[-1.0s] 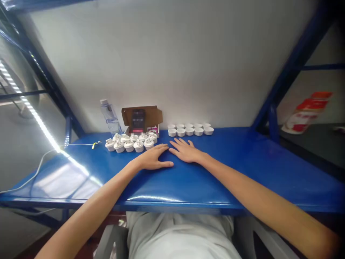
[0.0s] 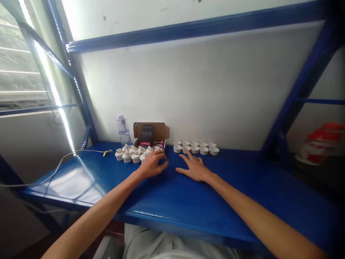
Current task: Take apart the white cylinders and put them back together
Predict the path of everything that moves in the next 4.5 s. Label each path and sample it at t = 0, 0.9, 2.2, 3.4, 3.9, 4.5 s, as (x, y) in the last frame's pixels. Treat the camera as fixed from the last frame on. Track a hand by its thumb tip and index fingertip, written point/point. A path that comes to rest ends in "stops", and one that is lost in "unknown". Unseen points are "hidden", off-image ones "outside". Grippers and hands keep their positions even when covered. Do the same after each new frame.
white cylinder cap: (177, 149) (176, 157) (169, 161) (170, 157) (173, 157) (168, 142)
white cylinder cap: (177, 143) (177, 143) (177, 143) (177, 143) (177, 143) (176, 156)
white cylinder base: (158, 159) (165, 163) (163, 161) (163, 157) (172, 165) (168, 147)
left hand: (168, 163)/(169, 162) (166, 168)/(168, 154) (166, 155)/(167, 163) (168, 157)/(166, 155) (171, 172)/(170, 166) (170, 174)/(170, 172)
right hand: (177, 170)/(179, 155) (175, 152)/(173, 152) (168, 165)/(165, 158) (171, 155)/(171, 157) (172, 160)/(173, 154) (174, 146)/(171, 143)

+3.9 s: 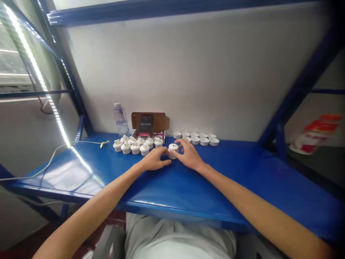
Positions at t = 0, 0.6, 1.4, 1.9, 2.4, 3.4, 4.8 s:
white cylinder cap: (174, 147) (169, 130) stops
white cylinder cap: (177, 135) (177, 147) (175, 168) (180, 147) (180, 146) (177, 155) (172, 141)
white cylinder base: (172, 155) (168, 137) stops
white cylinder base: (158, 142) (158, 142) (159, 144) (174, 157) (178, 157) (170, 155) (172, 146)
left hand: (172, 162)/(170, 156) (170, 164)/(170, 162) (164, 154)/(163, 138) (176, 161)/(177, 149) (180, 165)/(178, 155) (173, 150)/(174, 156) (172, 160)/(170, 160)
right hand: (172, 150)/(173, 144) (173, 136)/(170, 133) (175, 170)/(169, 164) (179, 148)/(179, 143) (179, 146)/(179, 143) (178, 162)/(174, 152) (174, 144)/(172, 141)

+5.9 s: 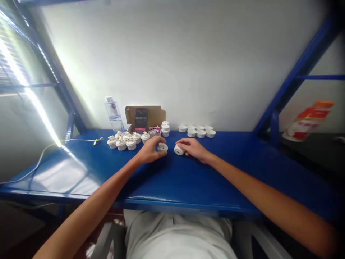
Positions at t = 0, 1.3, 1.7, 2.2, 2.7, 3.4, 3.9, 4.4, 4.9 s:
white cylinder cap: (179, 150) (173, 148) (174, 148) (175, 149) (175, 146) (173, 124) stops
white cylinder cap: (182, 129) (182, 129) (182, 129) (182, 129) (182, 129) (179, 142) (176, 152) (176, 141) (174, 148)
white cylinder base: (162, 148) (168, 151) (166, 148) (168, 147) (171, 149) (173, 130) stops
white cylinder base: (145, 137) (145, 137) (145, 137) (145, 137) (145, 137) (145, 138) (155, 143) (163, 146) (166, 148)
left hand: (166, 152)/(166, 144) (171, 159)/(167, 143) (167, 142)/(168, 148) (172, 151)/(170, 145) (172, 155)/(170, 148) (147, 143)/(146, 137) (155, 145)/(154, 140) (166, 152)/(164, 143) (167, 142)/(168, 145)
right hand: (176, 146)/(175, 146) (172, 154)/(171, 144) (173, 155)/(172, 147) (175, 146)/(176, 135) (175, 145)/(175, 141) (179, 132)/(176, 123) (180, 148)/(176, 148) (175, 148)/(175, 138) (175, 156)/(174, 146)

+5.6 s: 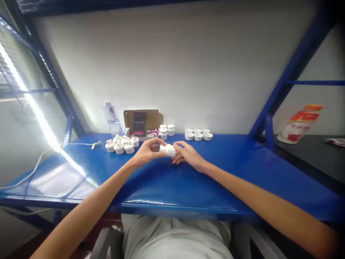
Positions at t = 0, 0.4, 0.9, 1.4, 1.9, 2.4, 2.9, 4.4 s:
white cylinder cap: (171, 150) (174, 150) (171, 132) stops
white cylinder cap: (189, 136) (189, 136) (184, 139) (180, 142) (166, 158) (174, 145) (171, 149) (171, 150)
white cylinder base: (163, 150) (166, 151) (171, 138) stops
white cylinder base: (129, 147) (129, 147) (132, 148) (136, 148) (154, 152) (165, 155) (163, 150) (162, 150)
left hand: (167, 154)/(165, 146) (170, 159)/(170, 151) (143, 141)/(142, 139) (140, 148)/(142, 144) (164, 159)/(163, 152) (167, 161)/(166, 149) (164, 148)/(163, 147) (168, 155)/(162, 148)
right hand: (172, 148)/(173, 144) (173, 145)/(174, 149) (172, 135)/(175, 131) (184, 148)/(178, 139) (163, 166)/(157, 156) (170, 148)/(172, 142) (171, 155)/(169, 146) (169, 154)/(170, 148)

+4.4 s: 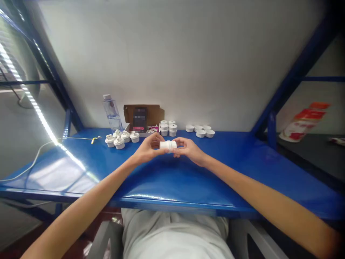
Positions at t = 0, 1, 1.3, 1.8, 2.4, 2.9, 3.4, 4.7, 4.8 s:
white cylinder cap: (172, 146) (179, 124) stops
white cylinder cap: (190, 128) hidden hidden (176, 143) (177, 145) (177, 139) (172, 145) (172, 148) (172, 149)
white cylinder base: (164, 146) (178, 129) stops
white cylinder base: (135, 137) hidden hidden (159, 147) (162, 145) (165, 144) (164, 145) (163, 148) (163, 149)
left hand: (169, 151)/(163, 144) (144, 140)/(143, 135) (141, 140)/(140, 131) (163, 150)/(165, 143) (164, 152)/(163, 141) (166, 144)/(163, 142) (162, 142)/(162, 144) (166, 148)/(163, 145) (165, 145)/(164, 146)
right hand: (170, 150)/(170, 144) (181, 126)/(182, 124) (187, 133)/(186, 126) (181, 145)/(180, 144) (176, 149)/(172, 141) (175, 142)/(176, 136) (171, 153)/(170, 143) (168, 155)/(170, 146) (168, 157)/(169, 147)

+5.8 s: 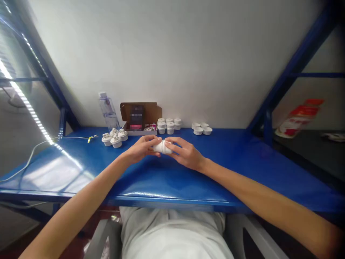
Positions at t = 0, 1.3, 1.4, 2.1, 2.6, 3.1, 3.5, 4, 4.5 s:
white cylinder cap: (167, 147) (170, 142) (170, 142) (170, 144) (171, 144) (171, 143) (172, 142) (173, 140) (180, 132)
white cylinder base: (159, 147) (161, 140) (161, 141) (162, 143) (162, 144) (162, 143) (163, 143) (166, 143) (179, 139)
left hand: (162, 139)/(161, 144) (160, 137)/(162, 142) (161, 138)/(163, 142) (163, 143)/(165, 144) (162, 141)/(164, 137) (164, 149)/(164, 134) (164, 147)/(160, 129) (165, 144)/(162, 139) (164, 146)/(162, 147)
right hand: (168, 153)/(162, 148) (169, 149)/(168, 140) (169, 149)/(168, 141) (167, 152)/(169, 140) (168, 148)/(169, 141) (167, 149)/(169, 140) (168, 149)/(170, 139) (171, 142)/(176, 133) (181, 137)/(180, 133)

